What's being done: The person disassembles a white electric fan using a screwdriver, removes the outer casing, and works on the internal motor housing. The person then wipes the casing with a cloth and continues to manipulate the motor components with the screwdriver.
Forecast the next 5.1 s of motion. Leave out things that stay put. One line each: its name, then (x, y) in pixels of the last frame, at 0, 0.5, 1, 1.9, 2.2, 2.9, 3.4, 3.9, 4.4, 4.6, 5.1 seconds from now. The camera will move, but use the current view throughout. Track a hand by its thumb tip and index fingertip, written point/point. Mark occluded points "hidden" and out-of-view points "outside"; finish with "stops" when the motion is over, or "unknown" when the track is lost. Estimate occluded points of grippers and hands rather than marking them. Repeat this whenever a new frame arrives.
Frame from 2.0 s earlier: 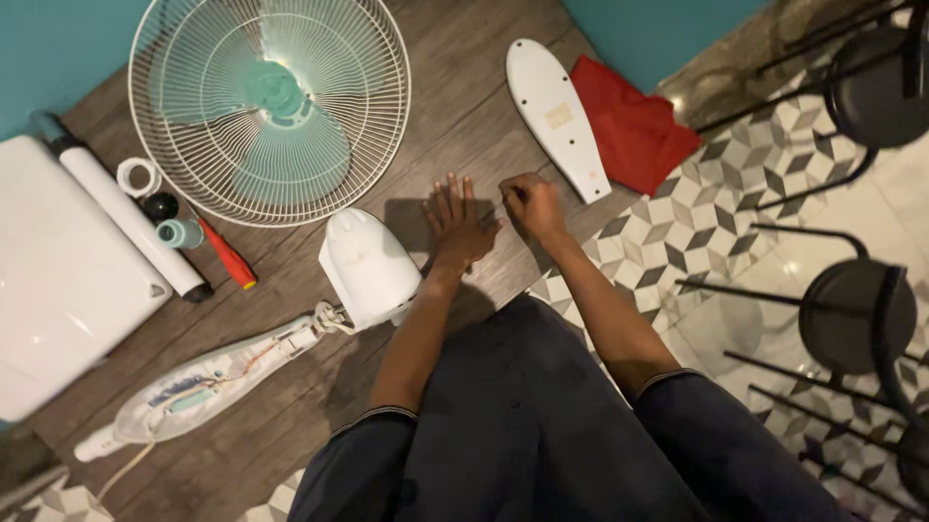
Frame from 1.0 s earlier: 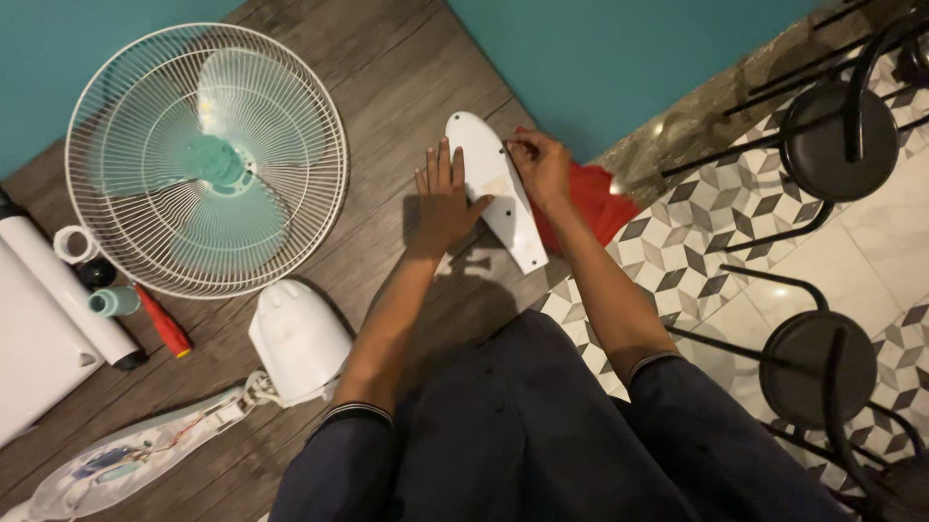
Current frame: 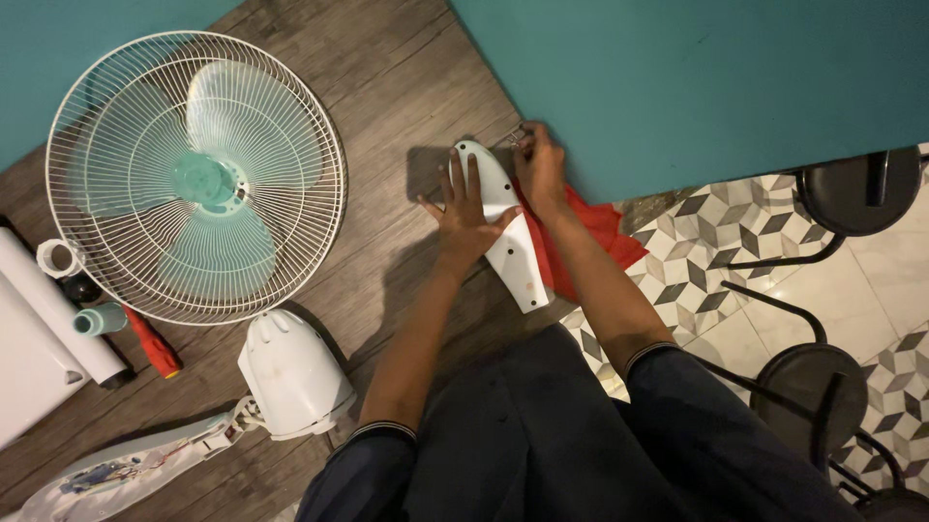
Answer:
white oblong plastic cover: (502, 223) (502, 223) (502, 223) (510, 218) (503, 213) (465, 227) (360, 237) (246, 274) (195, 290) (186, 307) (109, 350)
left hand: (520, 214)/(467, 160) (522, 212)/(469, 157) (519, 224)/(462, 162) (508, 243)/(460, 193) (489, 253)/(460, 212) (444, 278)/(443, 259) (376, 294)/(370, 271) (283, 365)/(232, 319) (215, 377)/(173, 347) (228, 379)/(191, 359) (149, 423)/(110, 403)
right hand: (517, 147)/(524, 127) (514, 150)/(518, 132) (531, 165)/(531, 156) (525, 237)/(538, 205) (506, 275)/(538, 225) (467, 294)/(498, 250) (386, 320)/(415, 270) (317, 331)/(312, 319) (267, 363)/(260, 333) (260, 376)/(249, 353) (194, 394)/(184, 381)

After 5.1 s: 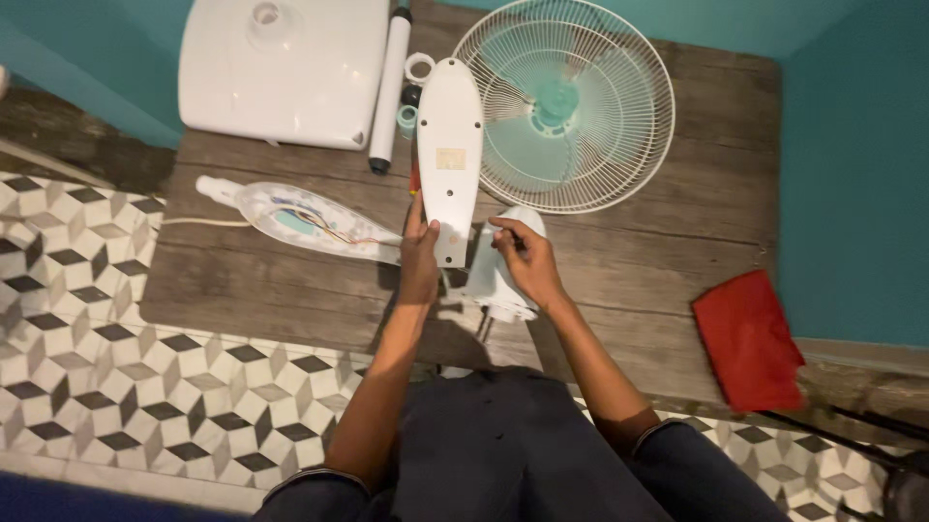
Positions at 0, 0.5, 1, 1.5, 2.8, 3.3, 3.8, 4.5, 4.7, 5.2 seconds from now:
white oblong plastic cover: (450, 160) (367, 117) (359, 113) (324, 78) (406, 106) (421, 107) (429, 107) (458, 103) (469, 101) (463, 97)
red-handled screwdriver: (415, 177) (415, 177) (436, 156) (411, 176) (418, 210) stops
round fan grille with teal blades: (557, 104) (557, 104) (557, 104) (557, 104) (564, 101) (571, 96) (620, 112) (621, 105) stops
left hand: (439, 223)/(423, 188) (361, 179)/(349, 150) (354, 176)/(342, 147) (327, 147)/(309, 118) (396, 161)/(386, 137) (409, 162)/(400, 138) (415, 162)/(405, 140) (444, 155)/(438, 132) (456, 162)/(449, 136) (444, 169)/(442, 141)
right hand: (498, 235)/(491, 222) (411, 180)/(430, 174) (426, 174)/(436, 173) (430, 199)/(427, 177) (483, 168)/(490, 168) (498, 173)/(507, 174) (537, 177)/(543, 172) (459, 186)/(476, 172) (469, 183)/(482, 166) (474, 170)/(484, 157)

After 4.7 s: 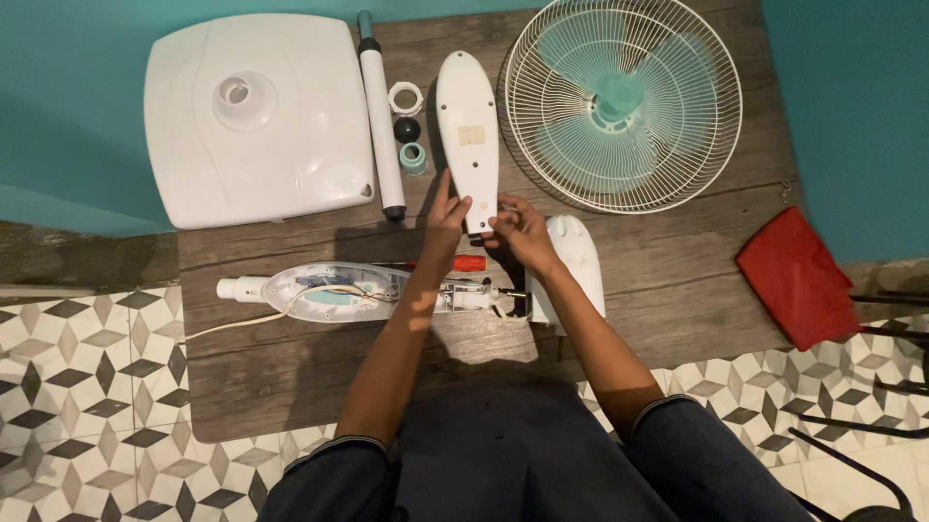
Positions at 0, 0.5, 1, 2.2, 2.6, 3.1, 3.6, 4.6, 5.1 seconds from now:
white oblong plastic cover: (470, 139) (458, 134) (454, 128) (448, 117) (445, 127) stops
red-handled screwdriver: (463, 262) (463, 262) (463, 262) (463, 262) (463, 262) (463, 262) (446, 274) (438, 250) (440, 253)
left hand: (468, 202)/(447, 174) (457, 213)/(446, 184) (432, 209)/(422, 181) (429, 226)/(398, 184) (434, 244)/(403, 201) (437, 257)/(411, 218) (438, 267)/(416, 231) (437, 272)/(412, 244) (435, 265)/(414, 242)
right hand: (490, 221)/(494, 198) (479, 200)/(483, 182) (477, 194)/(483, 182) (454, 200)/(471, 161) (468, 221)/(483, 184) (465, 261)/(464, 240) (463, 268)/(463, 260) (466, 244)/(468, 230) (467, 260)/(464, 233)

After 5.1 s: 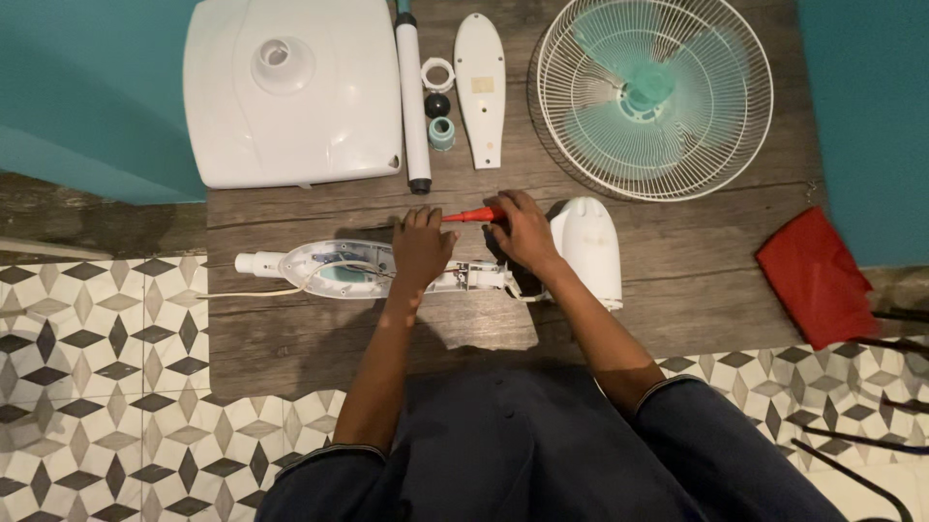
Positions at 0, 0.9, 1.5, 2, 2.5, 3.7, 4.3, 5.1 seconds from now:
red-handled screwdriver: (467, 216) (489, 261) (489, 261) (489, 261) (489, 261) (489, 261) (465, 246) (640, 273)
white fan motor housing: (588, 252) (575, 261) (577, 260) (582, 257) (575, 254) (567, 248) (576, 260) (576, 260)
open white fan column with wiring: (360, 270) (359, 284) (368, 283) (354, 299) (346, 296) (338, 282) stops
left hand: (457, 234)/(438, 210) (496, 255)/(489, 238) (512, 298)/(484, 261) (486, 316)/(483, 282) (481, 309)/(470, 275) (482, 293)/(463, 256) stops
right hand: (491, 229)/(491, 202) (561, 253)/(586, 217) (558, 275)/(595, 229) (568, 281)/(611, 229) (554, 279)/(595, 226) (532, 270)/(539, 251) (495, 246)/(494, 237) (645, 295)/(660, 284)

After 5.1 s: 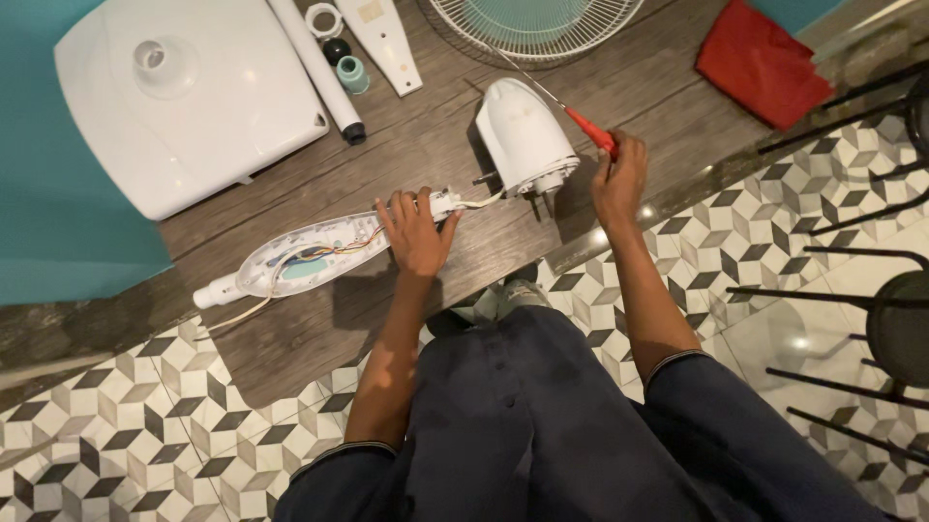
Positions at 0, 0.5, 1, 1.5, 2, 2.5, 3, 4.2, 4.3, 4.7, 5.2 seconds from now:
red-handled screwdriver: (588, 128) (611, 178) (597, 174) (586, 175) (584, 175) (586, 173) (577, 140) stops
white fan motor housing: (525, 138) (525, 138) (525, 138) (525, 138) (525, 138) (525, 138) (525, 147) (523, 169) (525, 169) (530, 144) (540, 136)
left hand: (462, 212)/(427, 190) (502, 212)/(462, 168) (499, 221)/(482, 185) (495, 220)/(482, 183) (496, 217)/(482, 181) (496, 217)/(482, 181) (508, 210)/(484, 169) (494, 159)/(479, 152) (495, 153)/(481, 150) (525, 167)/(485, 116) (534, 196)/(492, 115)
right hand: (604, 150)/(612, 133) (612, 201)/(621, 193) (585, 195)/(604, 182) (577, 206)/(596, 182) (573, 208)/(598, 180) (578, 200)/(600, 177) (549, 183)/(565, 150) (551, 159)/(558, 168) (553, 151)/(562, 164) (561, 118)/(562, 149) (569, 119)/(575, 152)

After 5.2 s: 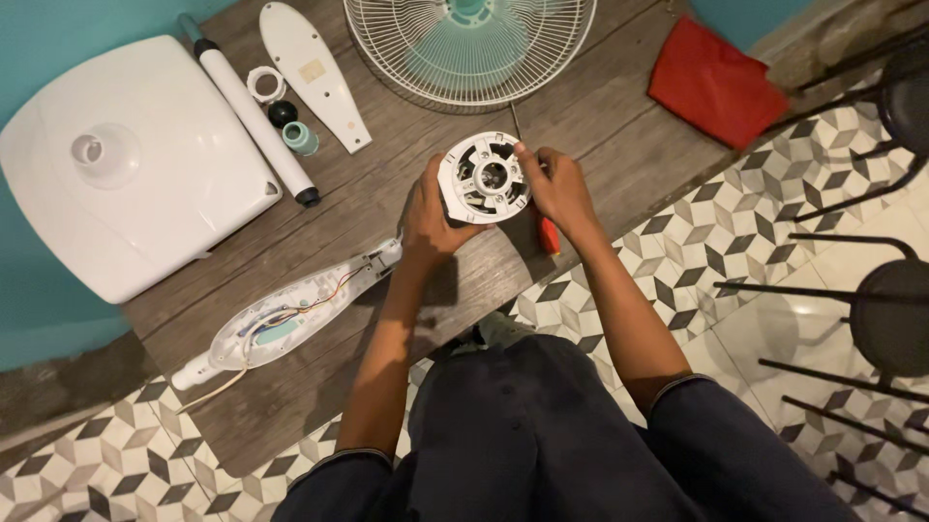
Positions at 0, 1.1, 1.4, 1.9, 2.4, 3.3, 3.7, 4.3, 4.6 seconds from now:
red-handled screwdriver: (547, 231) (540, 206) (536, 220) (603, 179) (587, 169) (566, 167) (569, 165) (611, 156) (673, 197)
white fan motor housing: (485, 178) (497, 182) (492, 188) (483, 192) (485, 193) (481, 195) (477, 196) stops
left hand: (494, 228)/(439, 154) (503, 231)/(460, 145) (492, 233)/(461, 148) (480, 237)/(457, 149) (489, 254)/(459, 149) (486, 247)/(455, 151) (487, 250)/(451, 152) (482, 246)/(451, 149) (483, 242)/(451, 149)
right hand: (520, 148)/(532, 175) (529, 221)/(556, 190) (531, 234)/(543, 207) (596, 177)/(632, 164) (581, 162)/(616, 140) (549, 167)/(575, 137) (552, 166)/(584, 130) (594, 153)/(689, 139) (657, 186)/(812, 230)

